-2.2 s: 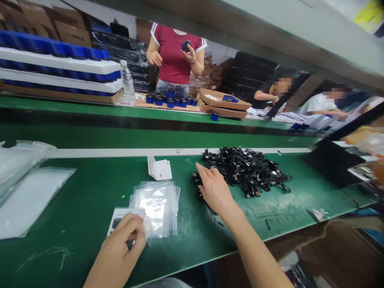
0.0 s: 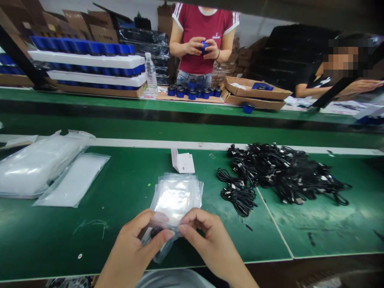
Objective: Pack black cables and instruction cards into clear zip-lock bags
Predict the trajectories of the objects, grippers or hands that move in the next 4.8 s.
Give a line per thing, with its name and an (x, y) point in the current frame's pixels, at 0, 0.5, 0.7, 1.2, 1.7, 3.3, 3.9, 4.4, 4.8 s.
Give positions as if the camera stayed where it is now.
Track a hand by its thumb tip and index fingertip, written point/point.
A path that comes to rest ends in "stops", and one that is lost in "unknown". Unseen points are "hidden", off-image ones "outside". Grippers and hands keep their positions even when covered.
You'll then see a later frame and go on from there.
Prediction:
clear zip-lock bag with printed card: (161, 238) (166, 241) (168, 234) (171, 236) (172, 234) hidden hidden hidden hidden
coiled black cable: (160, 234) (168, 241) (168, 234) (170, 239) (172, 235) hidden hidden hidden hidden
clear zip-lock bag: hidden hidden hidden hidden hidden (171, 208) (172, 208) (166, 210) (163, 215)
left hand: (170, 228)/(167, 227) (162, 220)/(160, 236) (162, 218)/(158, 234) (168, 223)/(174, 227) (167, 218)/(170, 219) unknown
right hand: (179, 228)/(179, 228) (185, 222)/(186, 232) (182, 221)/(181, 225) (169, 227)/(166, 234) (177, 217)/(177, 227) (178, 217)/(181, 198) (187, 209)/(191, 189) (165, 216)/(172, 221) (160, 217)/(162, 224)

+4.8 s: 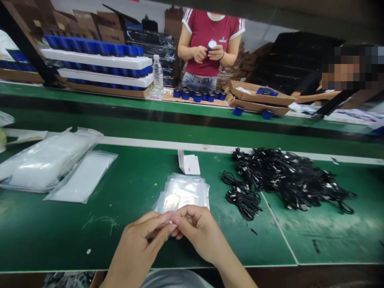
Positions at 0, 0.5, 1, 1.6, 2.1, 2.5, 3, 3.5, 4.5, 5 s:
clear zip-lock bag: (171, 214) (173, 213) (173, 213) (174, 221) (171, 210) (171, 210) (168, 209) (157, 207) (163, 208) (160, 211)
printed instruction card: hidden hidden hidden hidden hidden (189, 162) (188, 161) (168, 232) (173, 223) (171, 216)
clear zip-lock bag: hidden hidden hidden hidden (149, 209) (152, 204) (151, 204) (146, 190) (154, 186) (142, 203)
left hand: (171, 225)/(177, 217) (173, 223)/(179, 218) (172, 222)/(179, 220) (171, 221)/(167, 239) (174, 219)/(170, 234) (170, 213)/(169, 228) (169, 212)/(169, 227) (153, 199)/(155, 207) (161, 213)/(160, 225) (168, 229)/(173, 231)
right hand: (171, 216)/(170, 223) (174, 216)/(174, 221) (175, 214)/(173, 222) (180, 221)/(176, 225) (185, 213)/(182, 224) (185, 167)/(187, 168) (185, 155)/(185, 161) (174, 225)/(170, 232) (179, 226)/(172, 232) (182, 219)/(180, 211)

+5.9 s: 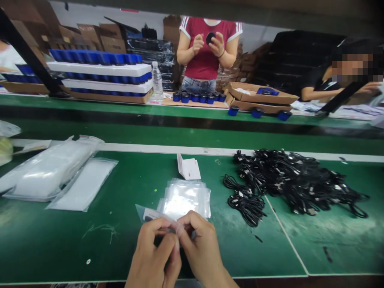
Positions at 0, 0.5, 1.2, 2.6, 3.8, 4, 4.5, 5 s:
clear zip-lock bag: (159, 219) (169, 210) (176, 217) (181, 226) (178, 229) (173, 234) (165, 232) (164, 229)
printed instruction card: (160, 220) (169, 212) (174, 216) (182, 228) (181, 230) (173, 235) (165, 234) (166, 232)
clear zip-lock bag: (145, 214) (162, 199) (162, 212) (159, 213) (151, 228) (162, 224) (149, 216) (146, 215)
left hand: (168, 243)/(177, 242) (171, 241)/(180, 243) (163, 217)/(160, 198) (164, 226)/(165, 218) (168, 225)/(170, 224) (171, 227)/(175, 228) (161, 216)/(167, 222) (160, 212)/(164, 219)
right hand: (178, 224)/(175, 234) (180, 223)/(175, 234) (187, 220)/(184, 222) (194, 228)/(192, 234) (192, 230)/(191, 242) (186, 237)/(181, 245) (175, 264)/(163, 238) (179, 242)/(166, 242)

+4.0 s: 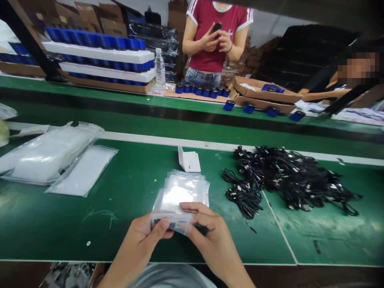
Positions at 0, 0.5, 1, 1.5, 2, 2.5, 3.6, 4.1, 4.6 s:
clear zip-lock bag: (172, 222) (164, 219) (163, 216) (157, 208) (160, 201) (157, 202) (155, 202) (163, 203) (166, 207)
printed instruction card: (172, 222) (164, 220) (165, 218) (158, 209) (160, 203) (156, 202) (153, 201) (160, 202) (165, 206)
clear zip-lock bag: (161, 212) (149, 203) (145, 203) (164, 150) stops
coiled black cable: hidden hidden hidden (232, 177) (232, 177) (232, 177) (174, 214) (176, 217) (170, 211)
left hand: (170, 214)/(174, 216) (160, 203)/(166, 210) (159, 201)/(163, 207) (166, 221)/(163, 222) (159, 222)/(161, 224) (171, 216)/(171, 224) (165, 217)/(168, 218) (167, 226)/(173, 228) (172, 230)/(180, 230)
right hand: (184, 224)/(179, 231) (173, 248)/(163, 224) (178, 229)/(165, 228) (174, 224)/(165, 228) (172, 220)/(170, 215) (195, 202)/(190, 195) (180, 217)/(175, 227) (176, 238)/(169, 225) (186, 217)/(181, 222)

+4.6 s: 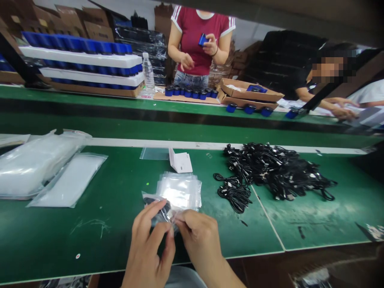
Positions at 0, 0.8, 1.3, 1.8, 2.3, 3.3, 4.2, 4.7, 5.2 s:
clear zip-lock bag: (158, 210) (164, 229) (169, 230) (170, 232) (169, 233) (169, 236) (168, 251) hidden hidden
printed instruction card: (157, 209) (163, 231) (169, 234) (170, 235) (169, 238) (169, 239) (169, 256) hidden hidden
coiled black cable: (162, 213) (162, 228) (167, 232) (170, 233) (167, 234) (168, 239) (168, 257) hidden hidden
left hand: (165, 232)/(173, 231) (172, 217)/(168, 219) (161, 208)/(161, 220) (165, 211)/(165, 223) (163, 217)/(167, 212) (162, 222)/(167, 226) (164, 230)/(166, 242) unknown
right hand: (179, 217)/(174, 222) (180, 218)/(180, 221) (183, 210)/(185, 225) (178, 214)/(179, 226) (173, 219)/(171, 217) (175, 220)/(171, 228) (171, 228)/(170, 239) (171, 217)/(168, 209) (169, 218)/(164, 223)

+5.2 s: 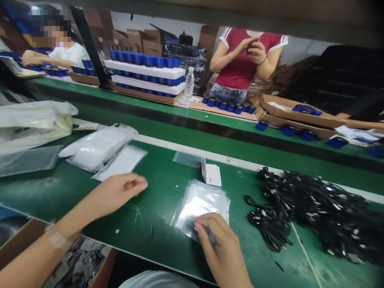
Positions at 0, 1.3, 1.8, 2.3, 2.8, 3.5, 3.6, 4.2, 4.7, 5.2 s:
clear zip-lock bag: (188, 160) (202, 224) (200, 216) (202, 219) (201, 220) (201, 212) (200, 206) (208, 221) (201, 235) (202, 237)
right hand: (200, 225)/(194, 229) (202, 222)/(200, 230) (202, 218)/(195, 227) (204, 222)/(200, 229) (205, 222)/(197, 225) (204, 218)/(203, 229) (204, 218)/(202, 229) (208, 219)/(209, 233) (204, 230)/(206, 248) (207, 233)/(207, 247)

